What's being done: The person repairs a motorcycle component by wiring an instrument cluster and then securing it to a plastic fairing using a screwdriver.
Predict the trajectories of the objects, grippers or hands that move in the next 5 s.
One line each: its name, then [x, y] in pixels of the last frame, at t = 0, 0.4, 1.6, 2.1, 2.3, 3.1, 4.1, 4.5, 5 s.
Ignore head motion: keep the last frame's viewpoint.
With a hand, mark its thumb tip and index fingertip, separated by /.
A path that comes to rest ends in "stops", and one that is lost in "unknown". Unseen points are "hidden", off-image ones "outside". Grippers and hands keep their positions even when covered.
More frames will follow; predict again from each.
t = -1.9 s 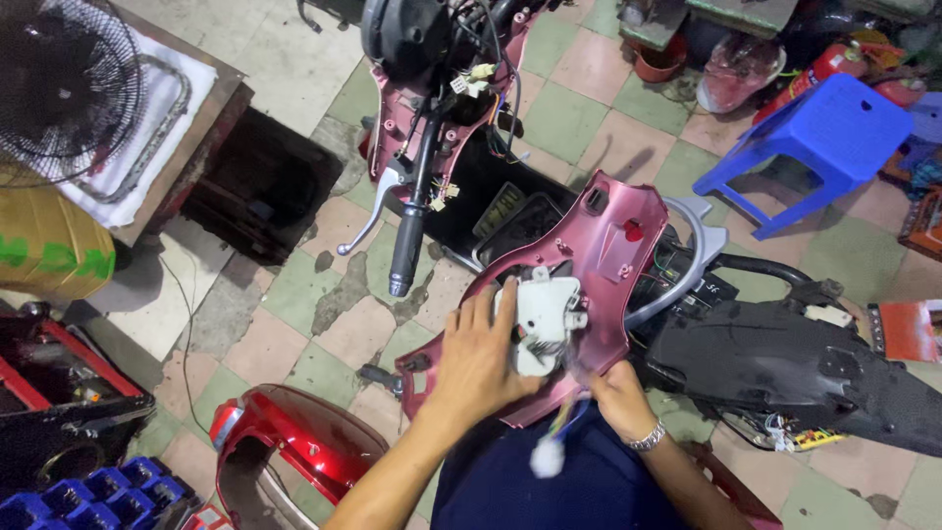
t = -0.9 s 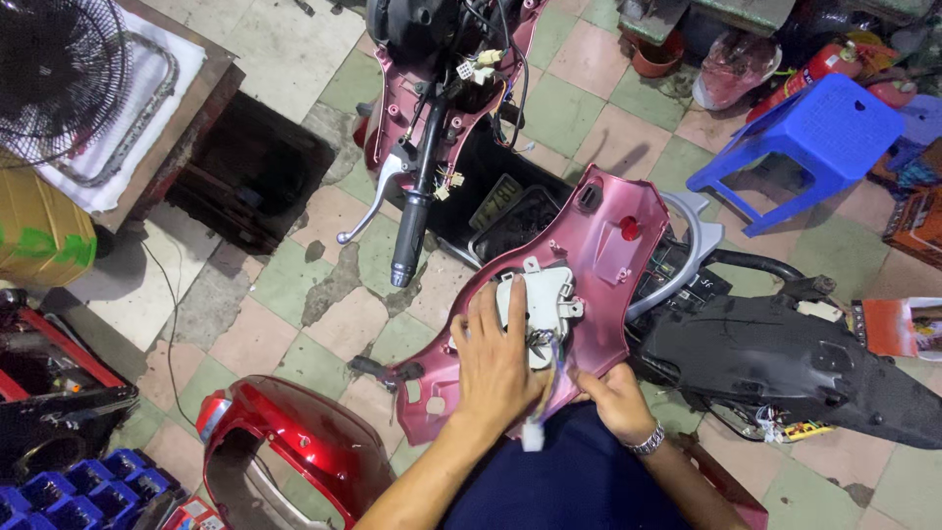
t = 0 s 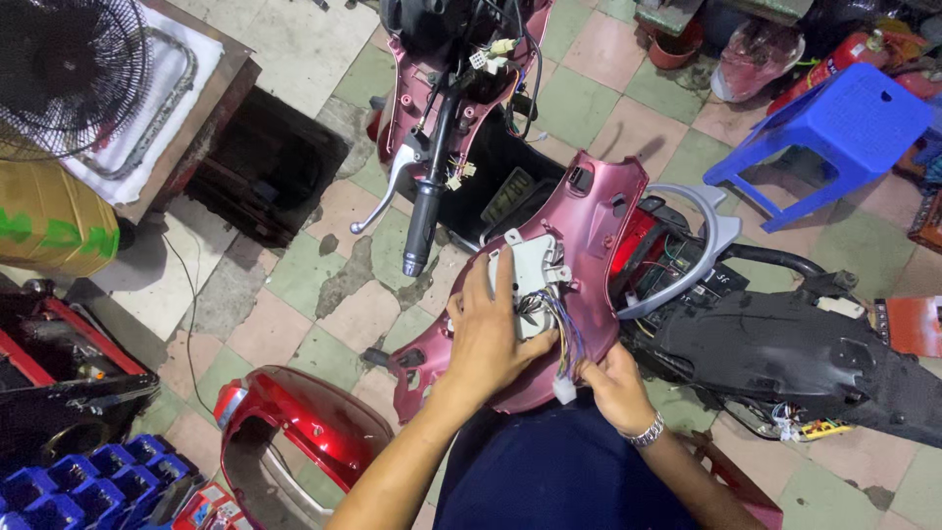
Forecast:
pink plastic fairing: [567, 294] [564, 287] [562, 287] [557, 292] [555, 297] [515, 387] [596, 336] [562, 394] [528, 383]
white instrument cluster with wires: [527, 287] [526, 293] [525, 287] [523, 289] [521, 290] [491, 355] [576, 336] [548, 389] [518, 378]
red plastic stool: [732, 478] [732, 478] [732, 478] [732, 478] [732, 478] [732, 478] [620, 480] [625, 489] [581, 444]
left hand: [555, 340]/[499, 247] [547, 344]/[507, 251] [555, 330]/[483, 248] [524, 340]/[484, 245] [528, 338]/[485, 253] [493, 367]/[463, 330] [609, 474]/[599, 465] [574, 461]/[566, 453] [574, 432]/[562, 417]
right hand: [576, 356]/[572, 334] [573, 352]/[570, 336] [573, 355]/[569, 336] [566, 359]/[562, 347] [566, 367]/[563, 351] [546, 421]/[537, 394] [625, 380]/[622, 365] [598, 421]/[600, 413] [563, 409]/[555, 399]

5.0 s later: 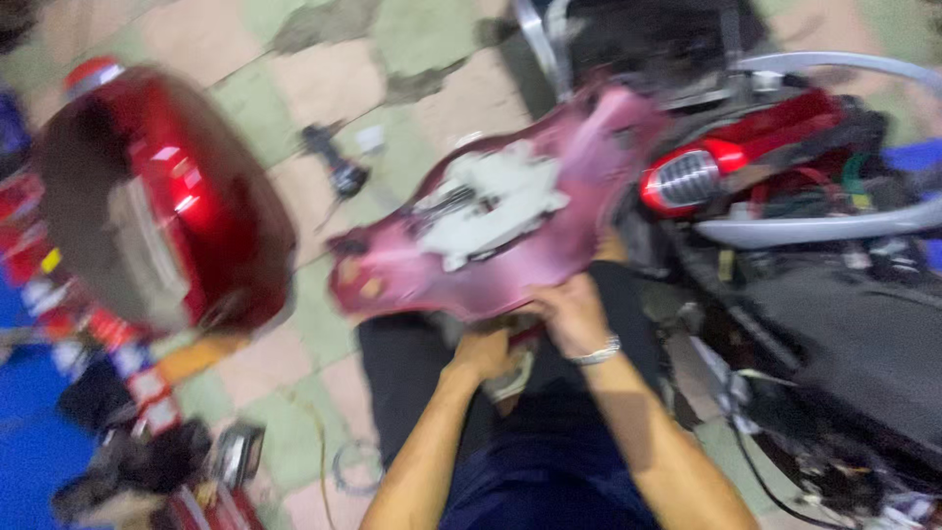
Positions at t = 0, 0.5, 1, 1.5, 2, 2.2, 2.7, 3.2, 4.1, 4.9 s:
pink plastic fairing: [500, 221] [410, 217] [444, 210] [397, 216] [302, 164] [123, 63] outside outside outside outside
white instrument cluster with wires: [490, 203] [388, 193] [433, 182] [375, 194] [264, 146] [86, 52] outside outside outside outside
blue-handled screwdriver: [366, 335] [366, 335] [368, 336] [315, 332] [337, 247] [266, 143] outside outside outside outside
red plastic stool: [515, 361] outside stops
left hand: [520, 336]/[515, 309] [372, 336]/[370, 334] [408, 350]/[402, 350] [298, 345]/[292, 342] [323, 245]/[326, 225] [53, 120]/[95, 104] outside outside outside outside
right hand: [530, 288]/[527, 269] [442, 274]/[441, 254] [459, 249]/[461, 227] [420, 278]/[419, 233] [340, 179]/[349, 182] [148, 37]/[188, 59] outside outside outside outside

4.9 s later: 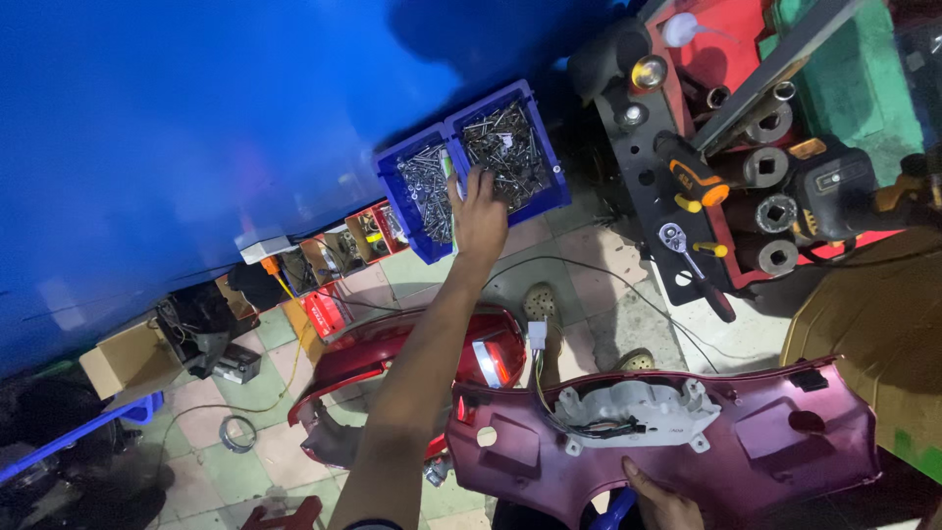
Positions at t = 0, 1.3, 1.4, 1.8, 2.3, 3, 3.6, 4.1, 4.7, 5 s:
pink plastic fairing: [655, 442] [650, 438] [652, 439] [653, 440] [650, 440] [646, 433] [661, 435] [658, 437] [674, 435] [661, 437]
white instrument cluster with wires: [633, 414] [628, 412] [630, 413] [634, 410] [630, 411] [627, 405] [646, 404] [641, 408] [661, 405] [645, 406]
left hand: [499, 205]/[499, 203] [522, 214]/[517, 195] [512, 198]/[509, 183] [466, 173]/[471, 157] [486, 174]/[499, 156] [535, 248]/[537, 206] [569, 247]/[543, 192] [552, 230]/[525, 192] [554, 250]/[541, 198] [547, 241]/[533, 200]

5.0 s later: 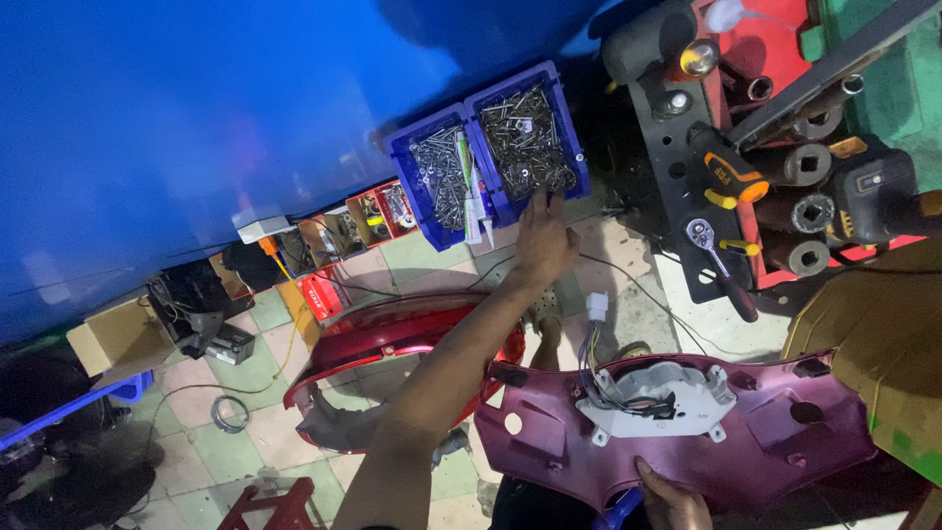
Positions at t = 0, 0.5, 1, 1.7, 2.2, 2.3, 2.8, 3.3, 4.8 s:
pink plastic fairing: [670, 433] [678, 436] [656, 438] [651, 435] [644, 424] [637, 411] [636, 383] [591, 360] [587, 355]
white instrument cluster with wires: [655, 402] [665, 405] [635, 411] [629, 406] [623, 397] [617, 386] [558, 403] [554, 357] [542, 356]
blue-handled screwdriver: [620, 509] [628, 511] [625, 513] [623, 508] [617, 499] [612, 486] [610, 447] [608, 413] [587, 415]
left hand: [567, 231]/[554, 188] [568, 182]/[549, 137] [555, 227]/[555, 179] [506, 135]/[505, 131] [550, 188]/[542, 143] [554, 204]/[551, 169] [526, 227]/[532, 204] [484, 161]/[485, 148] [554, 171]/[531, 125]
right hand: [647, 466]/[637, 457] [649, 488]/[644, 467] [642, 471]/[630, 473] [640, 468]/[636, 472] [630, 454]/[633, 444] [627, 446]/[629, 437] [600, 418]/[598, 411] [599, 382]/[603, 389] [578, 390]/[573, 389]

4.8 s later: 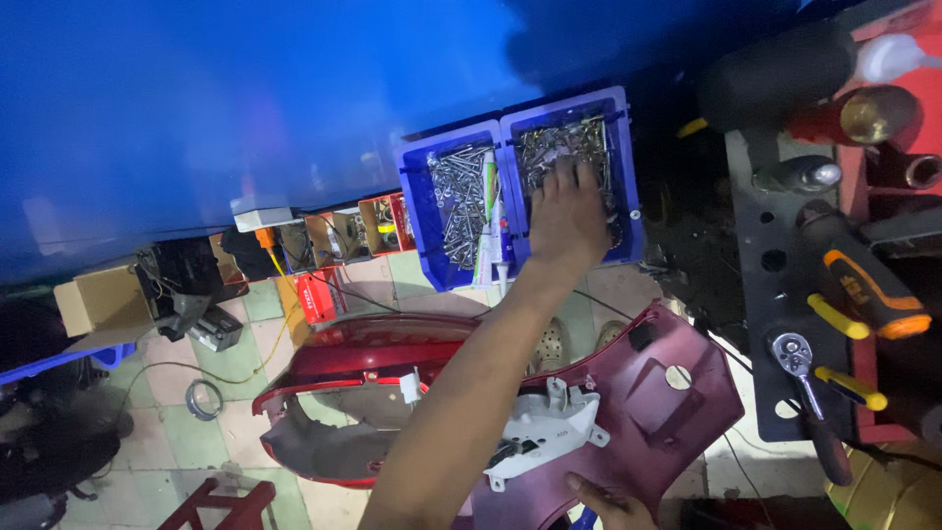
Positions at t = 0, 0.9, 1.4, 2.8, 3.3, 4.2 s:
pink plastic fairing: [596, 442] [593, 438] [591, 432] [584, 435] [578, 430] [574, 433]
left hand: [596, 223]/[577, 162] [584, 199]/[550, 158] [574, 195]/[551, 162] [497, 175]/[508, 165] [530, 163]/[533, 152] [530, 168]/[538, 172]
right hand: [578, 485]/[572, 479] [573, 488]/[568, 481] [576, 482]/[574, 472] [583, 483]/[579, 474] [584, 482]/[581, 466] [590, 500]/[578, 482]

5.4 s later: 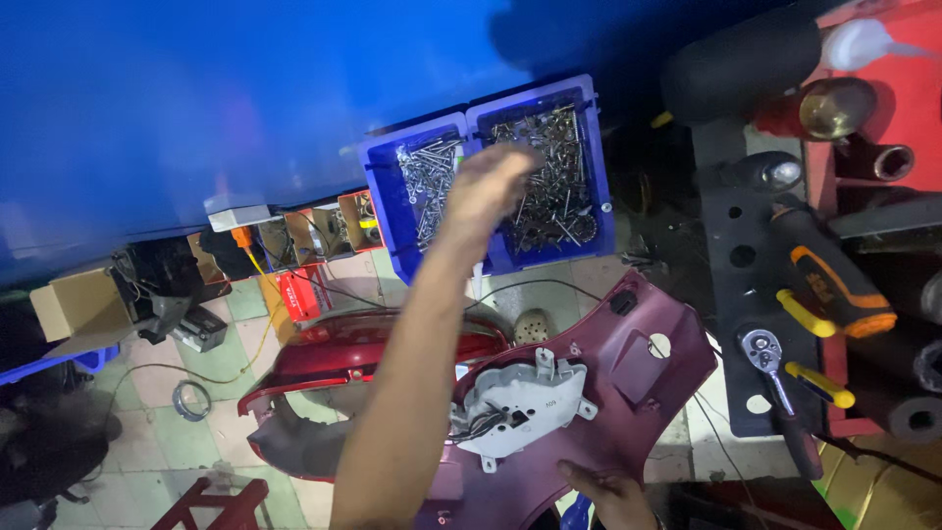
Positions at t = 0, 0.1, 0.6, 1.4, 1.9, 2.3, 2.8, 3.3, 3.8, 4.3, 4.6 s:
pink plastic fairing: [562, 420] [561, 418] [551, 419] [545, 418] stops
left hand: [531, 156]/[535, 163] [554, 146]/[565, 136] [491, 173]/[499, 161] [501, 186]/[506, 188] [498, 161]/[496, 156] [525, 154]/[523, 158] [503, 165]/[511, 159] [496, 158]/[495, 156] [513, 179]/[522, 177] [543, 148]/[541, 156] [514, 146]/[525, 139]
right hand: [569, 470]/[561, 469] [568, 469]/[562, 476] [569, 480]/[557, 474] [563, 474]/[554, 472] [562, 472]/[554, 473] [558, 471]/[553, 470] [557, 470]/[562, 450] [564, 476]/[557, 471] [555, 474]/[557, 460] [554, 476]/[549, 468] [561, 477]/[559, 478]

